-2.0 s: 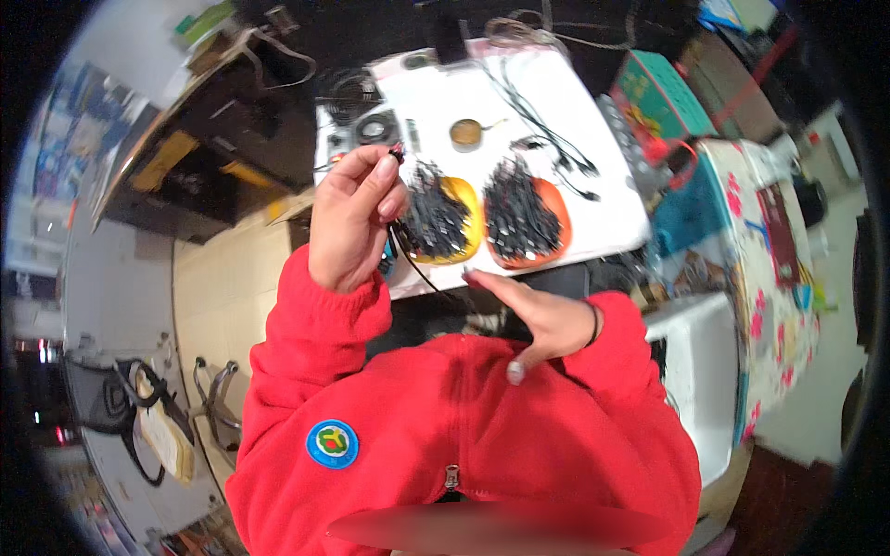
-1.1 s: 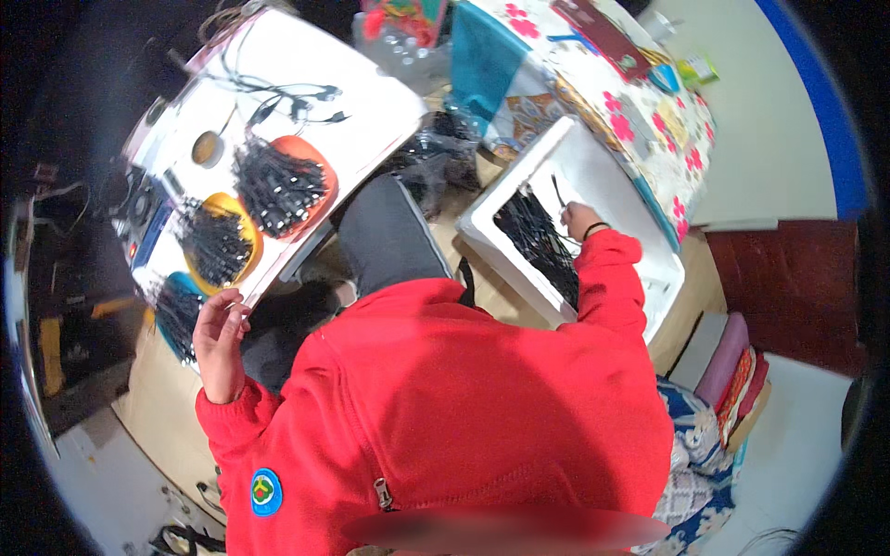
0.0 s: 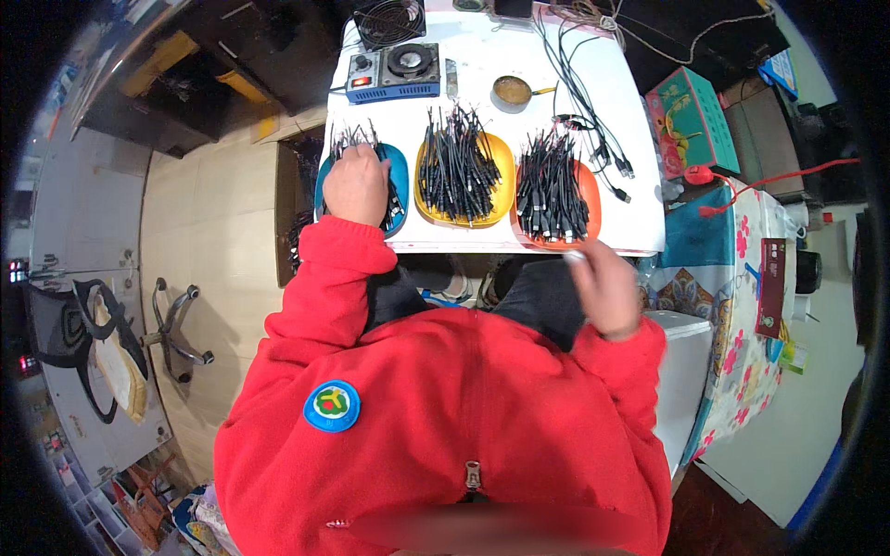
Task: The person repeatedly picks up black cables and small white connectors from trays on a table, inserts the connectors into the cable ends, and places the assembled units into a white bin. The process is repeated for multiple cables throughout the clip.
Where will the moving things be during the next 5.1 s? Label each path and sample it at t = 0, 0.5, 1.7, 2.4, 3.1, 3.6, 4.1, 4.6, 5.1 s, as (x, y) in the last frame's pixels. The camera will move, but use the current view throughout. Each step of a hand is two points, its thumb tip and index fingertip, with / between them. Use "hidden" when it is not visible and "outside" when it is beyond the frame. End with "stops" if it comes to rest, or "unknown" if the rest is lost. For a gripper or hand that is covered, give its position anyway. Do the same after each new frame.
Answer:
black cable assembly: hidden hidden (412, 240) (457, 250) (482, 239) (484, 247) (488, 256) (498, 260) (492, 231)
left hand: (384, 162)/(367, 164) (380, 160)/(364, 161) (419, 180)/(429, 174) (464, 218)/(477, 216) (469, 236)/(477, 238) (468, 245)/(476, 244) (474, 258)/(477, 255) (490, 264)/(503, 256) (487, 234)/(496, 228)
right hand: (577, 260)/(581, 254) (466, 174)/(479, 173) (468, 219)/(471, 210) (503, 218)/(506, 207) (497, 234)/(499, 224) (498, 241)/(500, 228) (501, 248)/(497, 229) (507, 242)/(489, 231) (578, 182)/(581, 184)

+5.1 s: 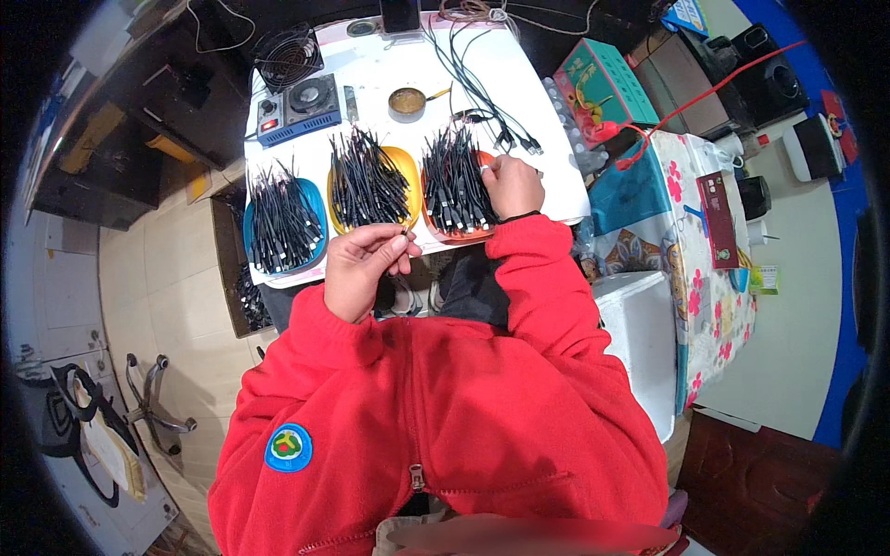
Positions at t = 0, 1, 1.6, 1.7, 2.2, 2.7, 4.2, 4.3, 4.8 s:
black cable assembly: (405, 235) (402, 260) (420, 242) (419, 242) (422, 248) (413, 239) (377, 262) (397, 235) (404, 239)
left hand: (400, 239)/(408, 231) (401, 233)/(410, 221) (414, 246)/(421, 238) (414, 246)/(421, 237) (413, 252)/(426, 249) (412, 243)/(422, 250) (377, 234)/(395, 228) (388, 236)/(407, 229) (400, 247)/(416, 245)
right hand: (489, 171)/(492, 173) (431, 251)/(428, 247) (434, 237)/(432, 223) (433, 236)/(430, 224) (435, 234)/(424, 229) (481, 145)/(486, 140) (438, 214)/(433, 201) (427, 218)/(422, 210) (424, 234)/(418, 222)

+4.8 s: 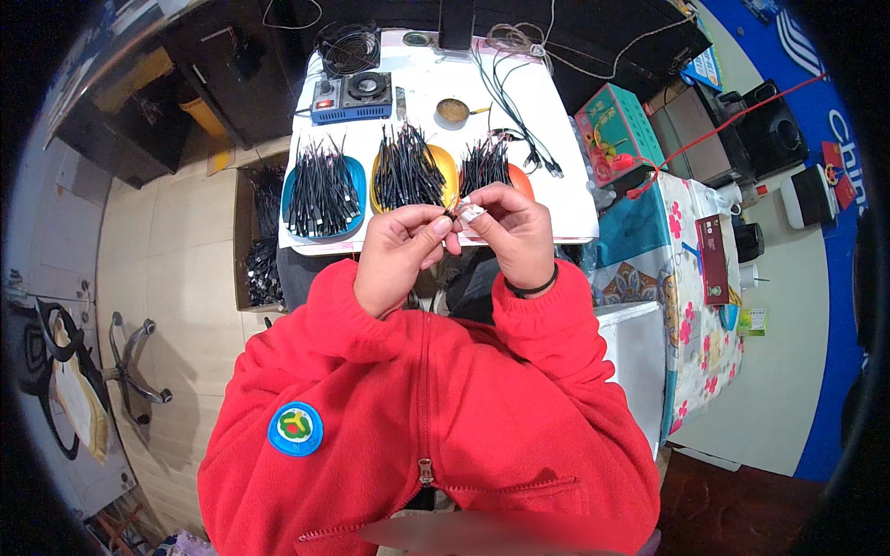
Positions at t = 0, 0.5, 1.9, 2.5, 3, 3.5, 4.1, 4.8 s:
black cable assembly: (451, 215) (455, 224) (464, 247) (461, 242) (452, 252) (458, 263) (464, 280) (463, 287)
left hand: (447, 222)/(460, 223) (447, 230)/(460, 231) (454, 250)/(468, 256) (456, 250)/(466, 253) (446, 260)/(453, 269) (446, 266)/(453, 277) (452, 283)/(459, 293) (451, 295)/(458, 297)
right hand: (469, 214)/(465, 203) (475, 221)/(469, 208) (476, 233)/(459, 217) (476, 222)/(476, 213) (512, 221)/(507, 231) (483, 267)/(480, 250) (490, 284)/(480, 270) (491, 289)/(490, 272)

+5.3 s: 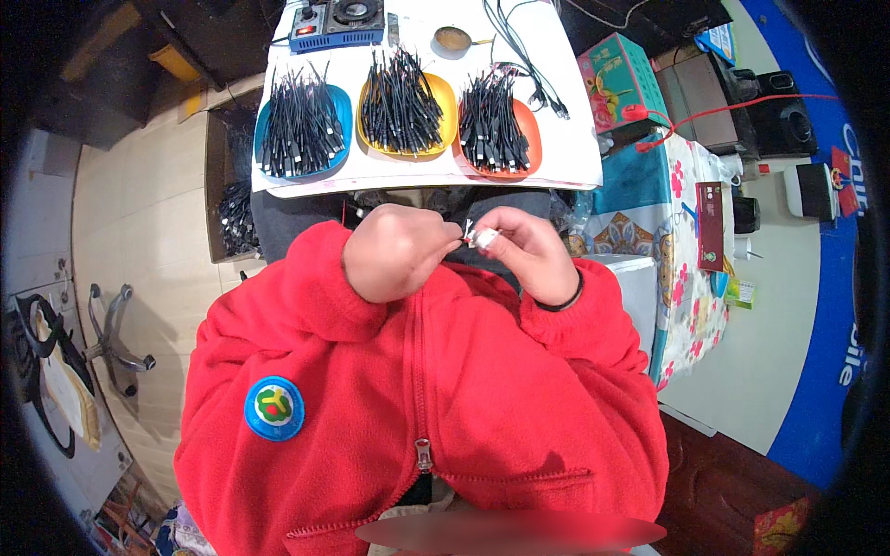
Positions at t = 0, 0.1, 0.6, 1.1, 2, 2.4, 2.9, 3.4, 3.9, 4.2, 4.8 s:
black cable assembly: (466, 239) (465, 238) (462, 241) (455, 242) (449, 245) (457, 254) (453, 250) (451, 257) (453, 244) (449, 233) (397, 163)
left hand: (449, 245)/(457, 233) (449, 246)/(455, 235) (444, 246)/(451, 238) (441, 245)/(452, 244) (432, 244)/(447, 240) (445, 248)/(452, 245) (442, 248)/(453, 243) (434, 251)/(452, 248) (438, 246)/(453, 238) (436, 234)/(452, 227) (444, 30)/(443, 28)
right hand: (483, 236)/(480, 230) (493, 241)/(496, 221) (478, 243)/(472, 233) (469, 249)/(472, 224) (473, 249)/(473, 223) (468, 248)/(459, 247) (470, 259)/(471, 246) (470, 256)/(474, 245) (467, 245)/(469, 231) (459, 230)/(461, 222) (423, 184)/(367, 206)

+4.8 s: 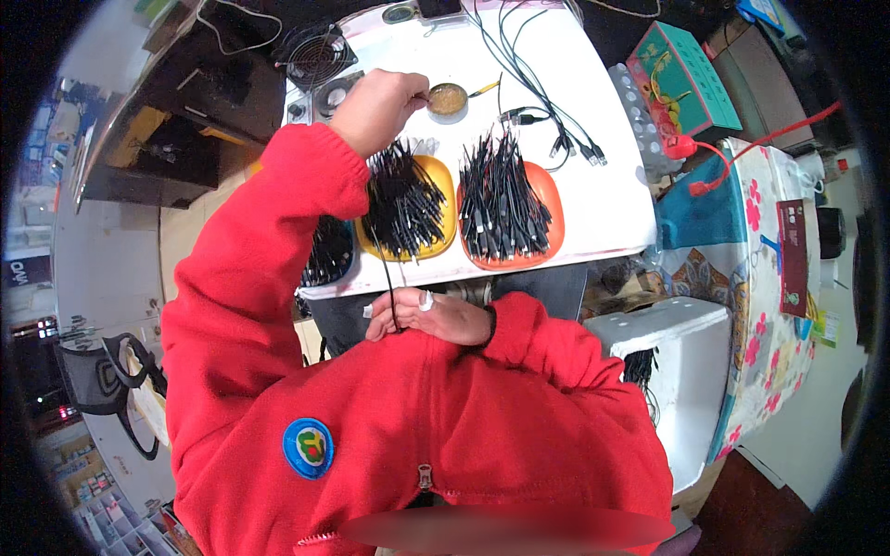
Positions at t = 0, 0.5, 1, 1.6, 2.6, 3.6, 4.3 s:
black cable assembly: (388, 278) (408, 269) (409, 268) (360, 282) (346, 293) (551, 368) (648, 348)
left hand: (420, 100)/(420, 97) (439, 95)/(441, 91) (448, 94)/(446, 92) (343, 96)/(343, 88) (324, 100)/(322, 98) (499, 352)/(518, 280) (351, 287)/(356, 278)
right hand: (413, 299)/(370, 318) (433, 285)/(392, 301) (435, 286)/(396, 300) (387, 328)/(363, 323) (362, 340)/(348, 336) (547, 393)/(537, 384) (633, 369)/(636, 375)

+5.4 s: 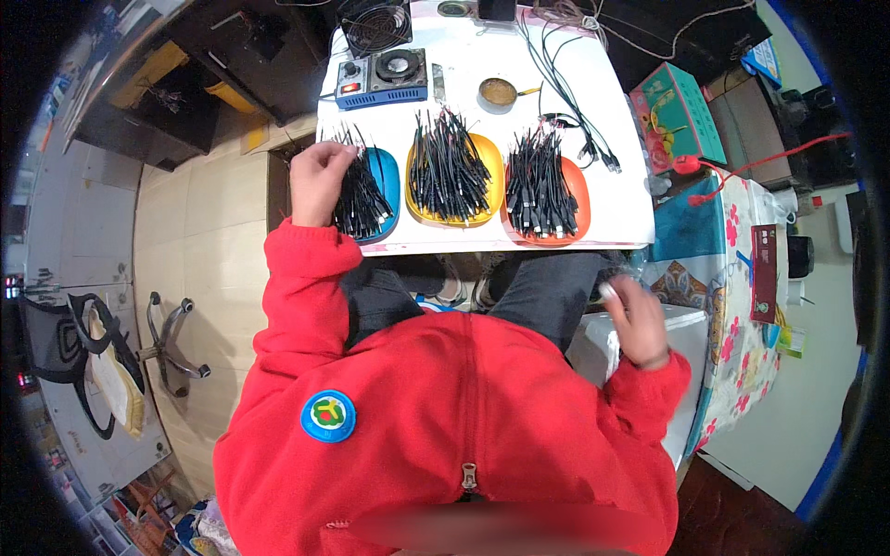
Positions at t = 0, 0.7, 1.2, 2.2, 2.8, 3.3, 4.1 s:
short black cable: (356, 150) (372, 215) (426, 257) (480, 324) (482, 350) stops
short black cable: hidden (472, 147) (451, 243) hidden hidden hidden hidden
left hand: (353, 150)/(351, 156) (372, 181)/(386, 184) (421, 211)/(442, 213) (468, 322)/(485, 321) (467, 352)/(480, 351) (477, 346)/(487, 341) (472, 344)/(482, 351)
right hand: (612, 298)/(615, 296) (482, 152)/(491, 150) (463, 276)/(469, 269) (503, 334)/(502, 317) (509, 345)/(490, 309) (509, 349)/(504, 331) (503, 351)/(500, 331)

